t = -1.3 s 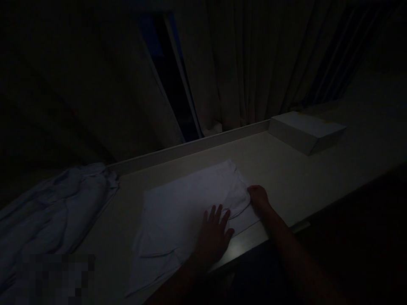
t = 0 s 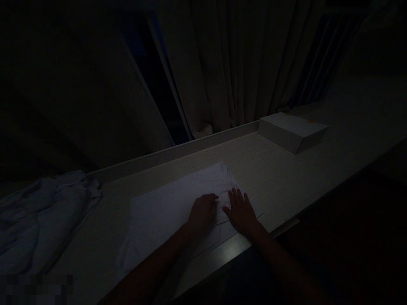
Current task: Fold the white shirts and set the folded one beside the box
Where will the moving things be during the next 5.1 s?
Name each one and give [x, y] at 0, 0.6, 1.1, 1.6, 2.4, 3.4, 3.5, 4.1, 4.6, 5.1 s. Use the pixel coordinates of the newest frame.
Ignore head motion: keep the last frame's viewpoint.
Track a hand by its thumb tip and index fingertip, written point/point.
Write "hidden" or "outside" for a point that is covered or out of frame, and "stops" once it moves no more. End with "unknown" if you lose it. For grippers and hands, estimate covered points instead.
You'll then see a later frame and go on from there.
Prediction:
white shirt: [179, 224] [184, 216] [185, 216] [185, 217] [184, 216] [185, 216] [185, 216] [185, 216] [188, 219] [184, 222]
left hand: [216, 202]/[218, 197] [225, 173]/[226, 173] [225, 171]/[223, 173] [222, 172]/[227, 170] [227, 173]/[227, 173] [230, 173]/[224, 165] [230, 173]/[224, 164] [121, 267]/[120, 260] [128, 253]/[128, 258] [123, 258]/[126, 253]

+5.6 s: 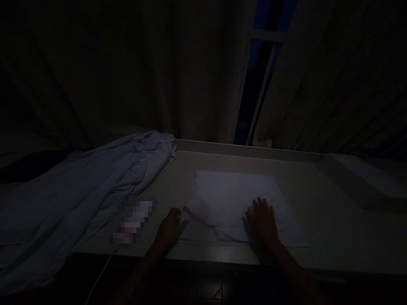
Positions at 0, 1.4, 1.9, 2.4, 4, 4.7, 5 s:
left hand: [185, 221]/[181, 215] [197, 202]/[198, 203] unknown
right hand: [247, 216]/[251, 204] [200, 213]/[204, 197] [200, 211]/[200, 201] [196, 206]/[195, 197] [187, 213]/[192, 199] [188, 213]/[192, 199] [221, 211]/[223, 197]

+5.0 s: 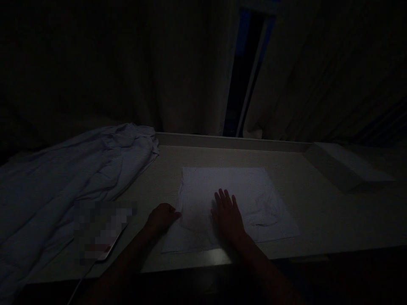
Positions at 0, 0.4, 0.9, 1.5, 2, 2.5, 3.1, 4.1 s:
white shirt: [227, 206] [226, 210] [225, 214] [225, 214] [223, 213] [224, 216] [226, 226] [226, 207]
left hand: [180, 213]/[173, 215] [176, 214]/[171, 219] [173, 222]/[167, 219] [179, 256]/[184, 231] [180, 256]/[184, 231] [167, 264]/[182, 239] [154, 266]/[175, 248] [175, 209]/[172, 214]
right hand: [213, 211]/[214, 195] [231, 225]/[231, 209] [255, 234]/[252, 216] [280, 233]/[275, 219] [274, 202]/[275, 206] [287, 253]/[281, 226] [302, 258]/[288, 239] [287, 218]/[288, 222]

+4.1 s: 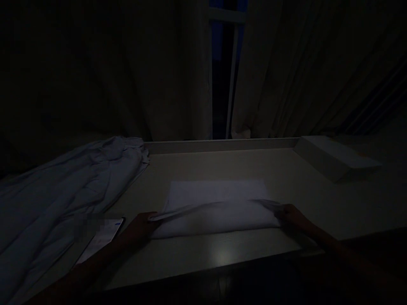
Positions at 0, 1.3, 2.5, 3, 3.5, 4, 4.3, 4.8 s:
right hand: [277, 214]/[280, 219] [264, 195]/[267, 200] [258, 189]/[259, 193] [266, 189]/[269, 189] [269, 188]/[270, 188] [219, 209]/[217, 202] [219, 206]/[220, 195] [219, 206]/[221, 192]

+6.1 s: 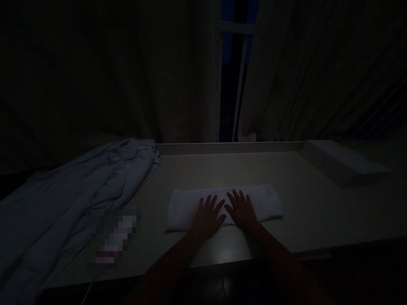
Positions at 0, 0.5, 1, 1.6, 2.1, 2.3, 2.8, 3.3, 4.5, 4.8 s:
right hand: [227, 206]/[229, 194] [231, 205]/[232, 192] [241, 201]/[242, 189] [241, 201]/[243, 190] [241, 201]/[243, 189] [241, 201]/[242, 189] [227, 212]/[228, 198] [227, 234]/[227, 216] [232, 225]/[235, 221] [239, 224]/[242, 221]

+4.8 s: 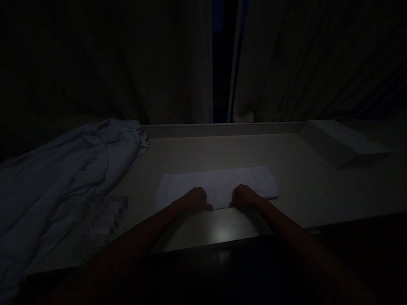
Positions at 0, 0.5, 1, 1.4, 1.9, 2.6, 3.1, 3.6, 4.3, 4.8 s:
left hand: [214, 210]/[203, 208] [194, 210]/[182, 211] [185, 210]/[171, 211] [185, 209]/[172, 211] [185, 209]/[172, 211] [191, 207]/[184, 208] [214, 208]/[207, 206] [193, 212]/[184, 212] [167, 213]/[161, 219] [169, 214]/[165, 218]
right hand: [231, 207]/[235, 203] [243, 203]/[247, 202] [250, 201]/[254, 200] [266, 197]/[271, 197] [272, 196]/[277, 196] [240, 191]/[243, 191] [221, 209]/[220, 201] [247, 204]/[249, 201] [268, 200]/[272, 199] [268, 200]/[272, 199]

